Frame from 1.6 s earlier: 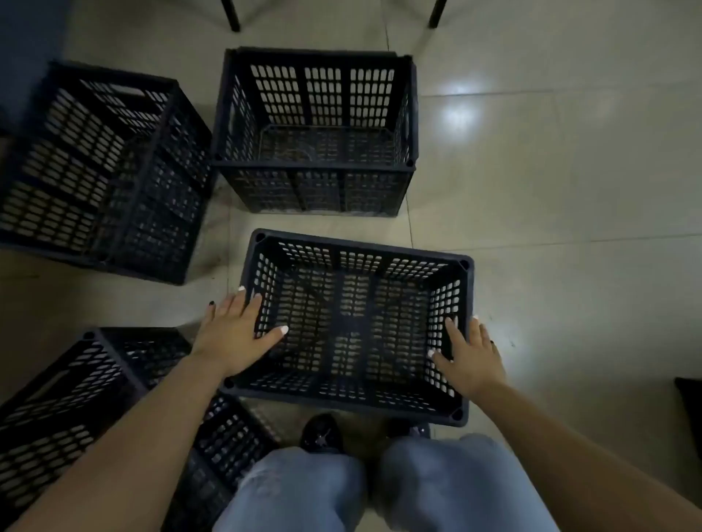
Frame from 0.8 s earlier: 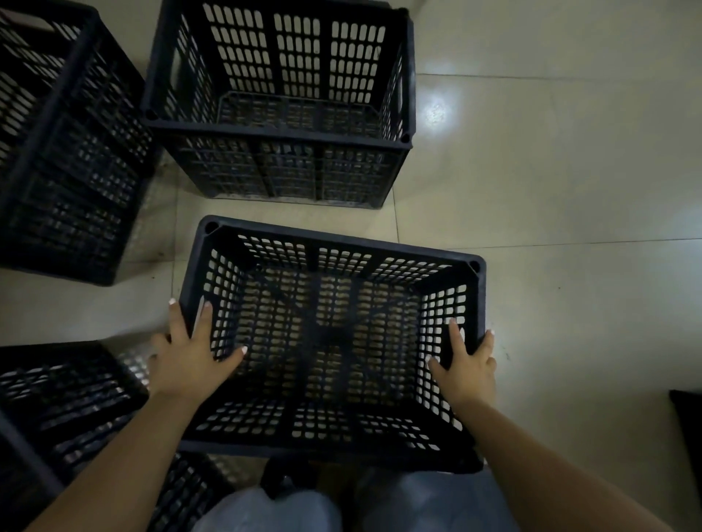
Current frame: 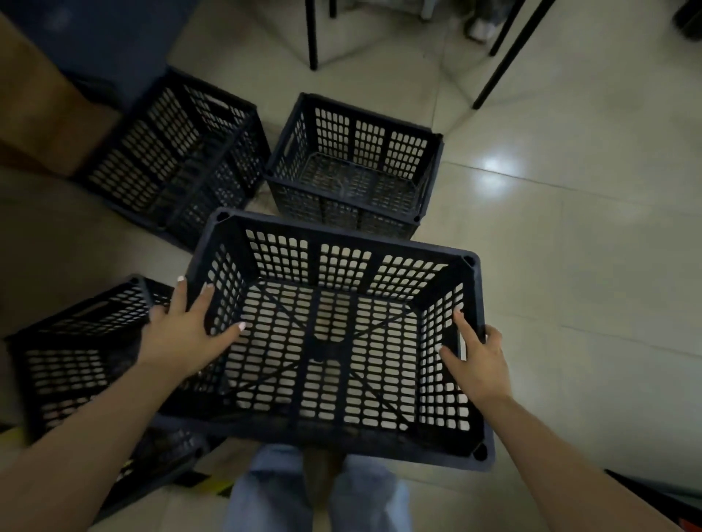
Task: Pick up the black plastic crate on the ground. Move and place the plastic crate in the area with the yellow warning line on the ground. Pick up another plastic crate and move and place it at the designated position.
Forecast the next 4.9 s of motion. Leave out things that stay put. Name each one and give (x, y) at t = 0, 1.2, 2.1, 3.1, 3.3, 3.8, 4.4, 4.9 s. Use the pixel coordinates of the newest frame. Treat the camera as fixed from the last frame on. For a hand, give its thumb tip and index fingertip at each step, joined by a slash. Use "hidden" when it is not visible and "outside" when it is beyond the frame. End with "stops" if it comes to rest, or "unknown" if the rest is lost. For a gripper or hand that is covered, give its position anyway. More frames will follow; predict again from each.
black plastic crate: (329, 340) outside outside outside outside outside stops
left hand: (239, 326)/(208, 285) outside outside outside outside outside outside outside
right hand: (441, 344)/(459, 308) outside outside outside outside outside outside (93, 482)/(49, 448)

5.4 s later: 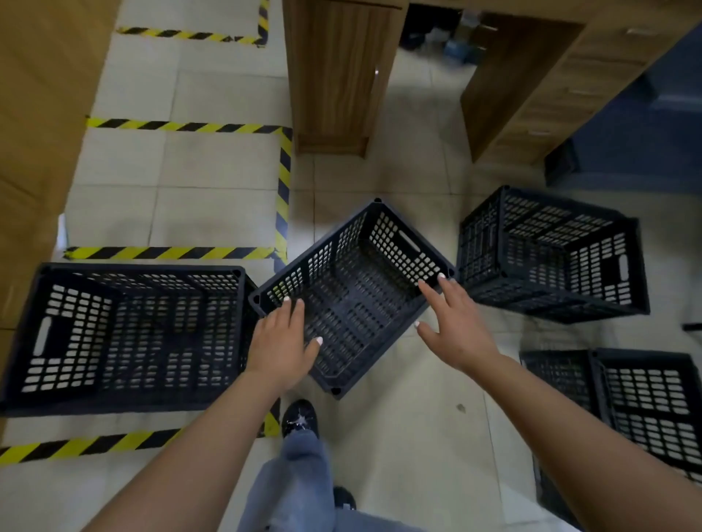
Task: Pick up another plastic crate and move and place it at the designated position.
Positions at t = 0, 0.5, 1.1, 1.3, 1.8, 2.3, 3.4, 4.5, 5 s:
black plastic crate: (351, 296) (351, 296) (351, 296) (351, 296) (358, 297) (391, 305) (320, 277) (91, 342) outside
left hand: (320, 331)/(298, 293) (326, 301)/(291, 280) (340, 335)/(306, 330) (335, 333)/(303, 330) (324, 331)/(292, 330) (342, 341)/(306, 333) (166, 330)/(114, 326) outside outside
right hand: (416, 317)/(424, 275) (427, 254)/(424, 221) (434, 260)/(426, 234) (418, 265)/(412, 241) (400, 258)/(400, 234) (434, 243)/(434, 223) (423, 172)/(416, 138) (206, 252)/(230, 212) (117, 301)/(162, 266)

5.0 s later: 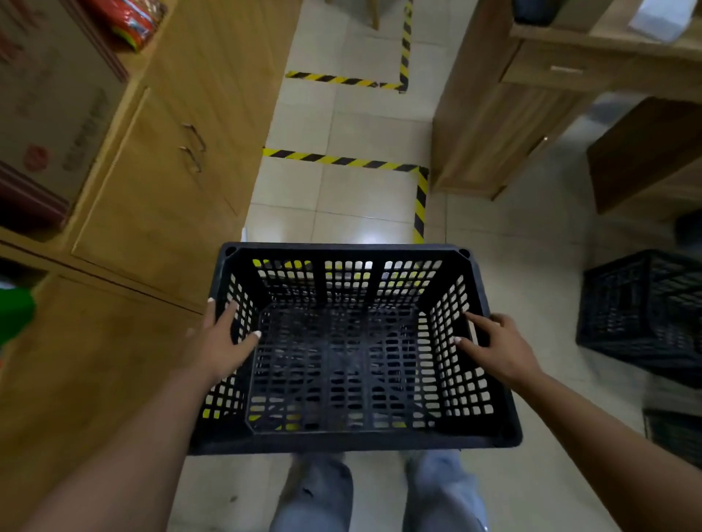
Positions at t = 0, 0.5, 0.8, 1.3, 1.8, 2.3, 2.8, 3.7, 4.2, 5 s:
black plastic crate: (351, 349) (338, 331) (332, 343) (336, 342) (334, 336) (332, 331) (332, 335) (330, 327) (334, 328) (335, 328)
left hand: (258, 329)/(233, 300) (257, 312)/(240, 285) (249, 326)/(237, 295) (249, 339)/(232, 307) (251, 330)/(233, 301) (247, 313)/(239, 294) (248, 323)/(239, 300) (263, 377)/(232, 328) (262, 398)/(234, 342) (255, 414)/(227, 359)
right hand: (455, 337)/(467, 312) (431, 338)/(447, 318) (421, 356)/(435, 333) (415, 375)/(430, 347) (418, 359)/(433, 338) (431, 339)/(440, 321) (413, 350)/(443, 326) (422, 392)/(444, 360) (394, 413)/(427, 372) (390, 448)/(416, 408)

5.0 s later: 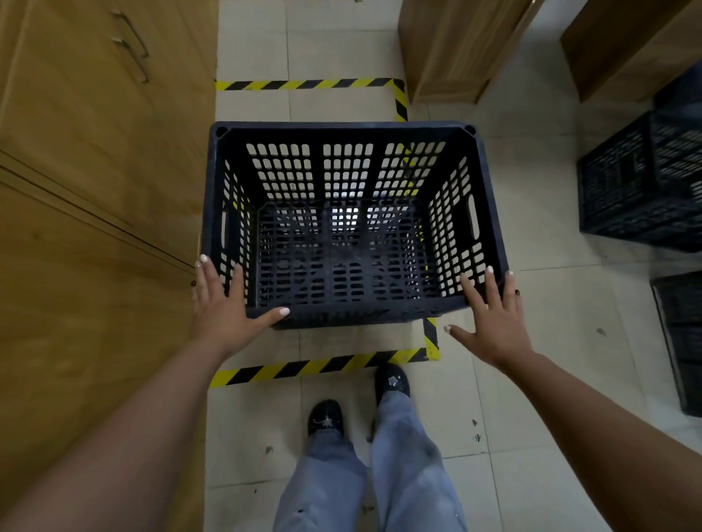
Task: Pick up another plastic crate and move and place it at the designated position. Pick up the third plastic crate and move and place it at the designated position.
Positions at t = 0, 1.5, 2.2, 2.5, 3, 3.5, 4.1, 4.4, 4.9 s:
left hand: (287, 308)/(237, 262) (288, 304)/(255, 279) (283, 303)/(247, 269) (284, 284)/(241, 245) (564, 245)/(522, 186) outside outside outside outside
right hand: (446, 323)/(466, 275) (430, 316)/(456, 272) (427, 321)/(455, 276) (449, 304)/(473, 265) (655, 289)/(674, 246) outside outside outside outside

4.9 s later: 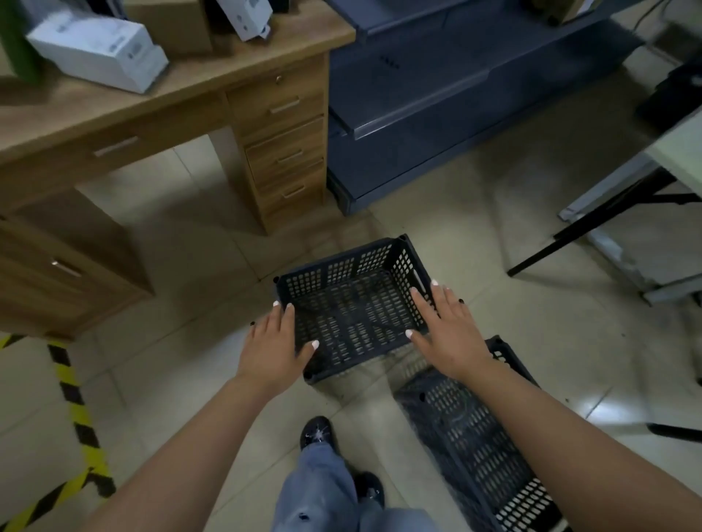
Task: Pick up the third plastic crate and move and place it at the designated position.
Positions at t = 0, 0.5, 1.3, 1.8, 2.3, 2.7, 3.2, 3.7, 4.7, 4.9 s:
black plastic crate: (353, 307) (353, 307) (353, 307) (336, 321) (328, 341) (314, 368) (252, 377) outside hidden hidden
left hand: (316, 336)/(288, 298) (327, 313)/(304, 292) (319, 326)/(296, 314) (291, 328)/(272, 313) (268, 349)/(249, 337) (222, 386)/(192, 374) (68, 488)/(9, 483) unknown
right hand: (408, 325)/(418, 283) (409, 300)/(415, 272) (405, 299)/(413, 275) (384, 299)/(391, 275) (384, 304)/(384, 279) (385, 317)/(385, 285) (342, 305)/(339, 260) (164, 436)/(149, 339) unknown

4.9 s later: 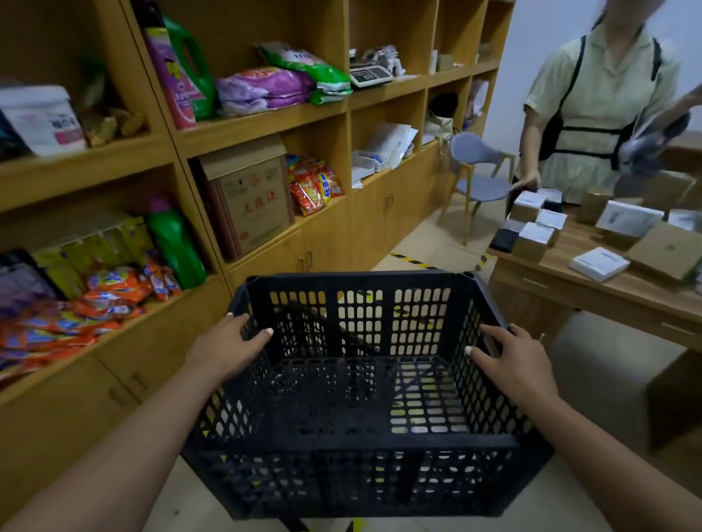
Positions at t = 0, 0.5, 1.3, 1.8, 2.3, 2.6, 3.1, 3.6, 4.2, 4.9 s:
black plastic crate: (365, 389) (332, 337) (292, 316) (295, 321) (294, 321) (292, 318) (288, 305) (289, 306) (288, 310) (285, 311)
left hand: (274, 327)/(250, 312) (265, 282)/(247, 275) (258, 268)/(257, 261) (253, 285)/(254, 269) (243, 289)/(247, 273) (245, 287)/(251, 272) (255, 263)/(262, 254) (249, 267)/(257, 260) (248, 274)/(254, 264) (241, 290)/(248, 266)
right hand: (468, 346)/(483, 325) (414, 307)/(430, 295) (359, 323)/(377, 322) (353, 345)/(375, 332) (352, 350)/(377, 333) (350, 347)/(375, 331) (339, 339)/(363, 326) (342, 339)/(366, 329) (340, 345)/(363, 335) (321, 362)/(352, 347)

